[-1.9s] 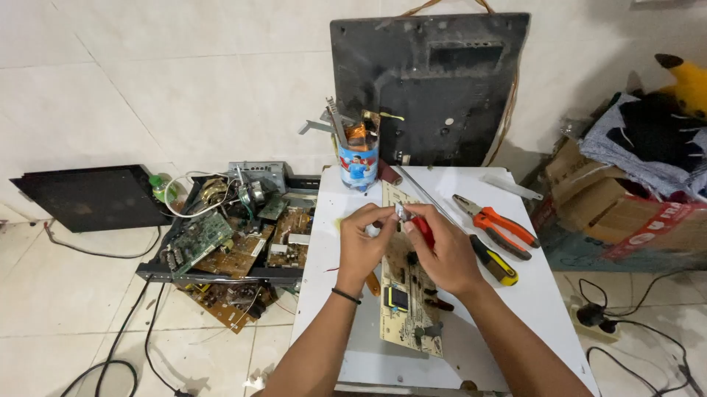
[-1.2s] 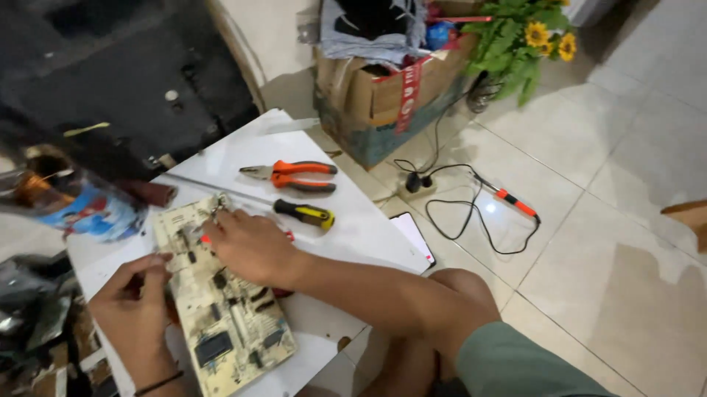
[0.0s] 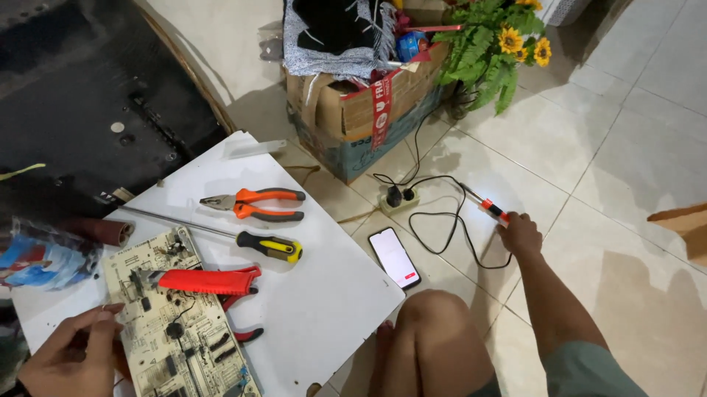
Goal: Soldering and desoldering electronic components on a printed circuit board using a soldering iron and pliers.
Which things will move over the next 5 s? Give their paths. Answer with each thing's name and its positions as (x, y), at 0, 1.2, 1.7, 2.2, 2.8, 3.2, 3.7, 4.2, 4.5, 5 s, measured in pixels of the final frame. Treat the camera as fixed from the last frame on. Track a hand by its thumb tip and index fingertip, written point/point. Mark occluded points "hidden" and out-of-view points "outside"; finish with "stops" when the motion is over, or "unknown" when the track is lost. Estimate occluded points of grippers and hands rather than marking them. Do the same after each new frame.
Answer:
orange and black soldering iron: (493, 210) outside outside outside (83, 331) (103, 354) (88, 377) (85, 379) (83, 381) (87, 377)
left hand: (105, 326)/(109, 319) (68, 377)/(67, 358) (26, 363)/(63, 354) (96, 341)/(133, 366) (122, 348)/(102, 338) (118, 333)/(118, 328) (119, 336)/(122, 328) stops
right hand: (499, 227)/(508, 218) (125, 303)/(111, 292) outside (120, 387)/(88, 332) (210, 206)/(208, 210) (206, 227)/(217, 241) (196, 242)/(208, 254) stops

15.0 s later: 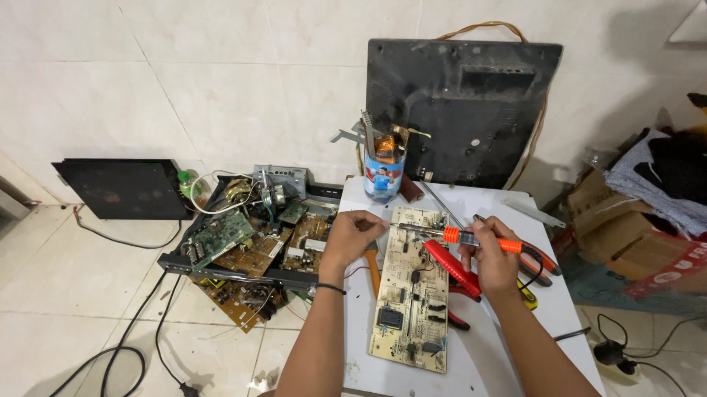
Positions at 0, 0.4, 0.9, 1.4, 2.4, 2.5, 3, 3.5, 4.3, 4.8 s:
orange and black soldering iron: (466, 237) (472, 237) (473, 234) (471, 235) (458, 241) (457, 242) (457, 240) (473, 231) (473, 231) (473, 223)
left hand: (385, 230)/(383, 227) (384, 232)/(384, 228) (382, 225)/(380, 222) (377, 228)/(379, 226) (379, 230)/(382, 233) (379, 230)/(381, 233) (379, 229)/(381, 232) (377, 227)/(377, 225) (369, 212)/(375, 217) (382, 206)/(388, 225)
right hand: (478, 222)/(472, 238) (486, 222)/(480, 237) (488, 221)/(481, 236) (485, 220)/(480, 237) (470, 227)/(461, 245) (468, 228)/(461, 245) (470, 227)/(463, 245) (490, 219)/(480, 235) (486, 219)/(480, 235) (482, 217)/(478, 222)

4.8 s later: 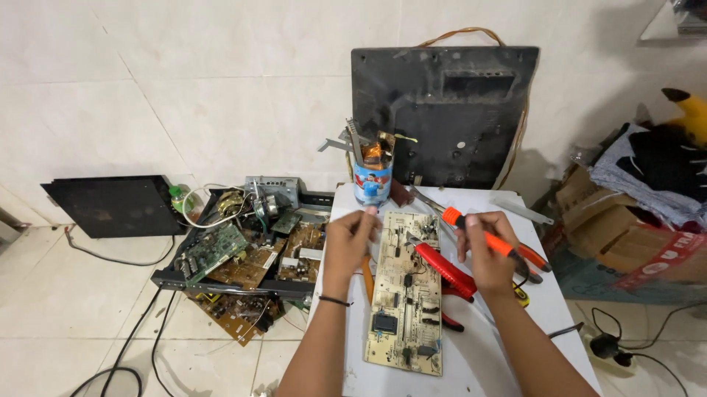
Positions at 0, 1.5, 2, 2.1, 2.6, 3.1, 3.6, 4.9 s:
red utility knife: (442, 268) (430, 253) (439, 234) (446, 226) (466, 217) (474, 214) (467, 216) (480, 209)
orange and black soldering iron: (464, 224) (376, 219) (387, 227) (390, 229) (397, 248) (399, 253) (396, 251) (397, 245)
left hand: (373, 210)/(380, 230) (367, 203)/(387, 213) (389, 215)/(401, 231) (394, 220)/(402, 235) (405, 239)/(406, 260) (406, 248)/(403, 265) (407, 250)/(399, 262) (404, 251)/(394, 251)
right hand: (472, 218)/(468, 223) (417, 263)/(434, 243) (436, 246)/(439, 231) (444, 236)/(446, 222) (463, 220)/(463, 208) (472, 218)/(476, 206) (461, 221)/(465, 207) (475, 214)/(480, 200)

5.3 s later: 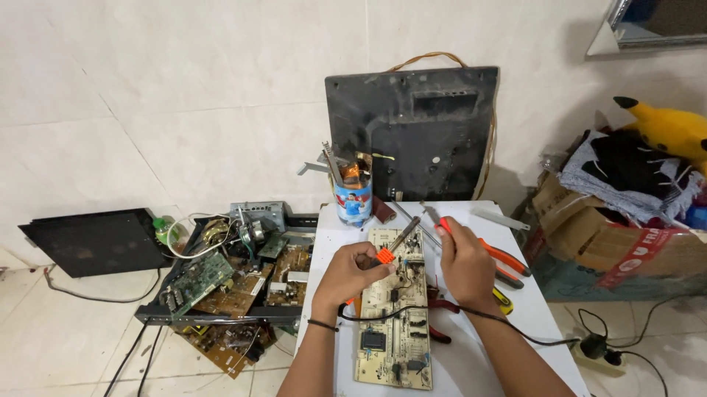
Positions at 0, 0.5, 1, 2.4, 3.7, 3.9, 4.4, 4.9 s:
left hand: (385, 269)/(373, 267) (380, 250)/(385, 268) (379, 241)/(382, 261) (383, 258)/(382, 265) (380, 260)/(375, 265) (381, 260)/(376, 269) (380, 258)/(377, 279) (375, 255)/(377, 276)

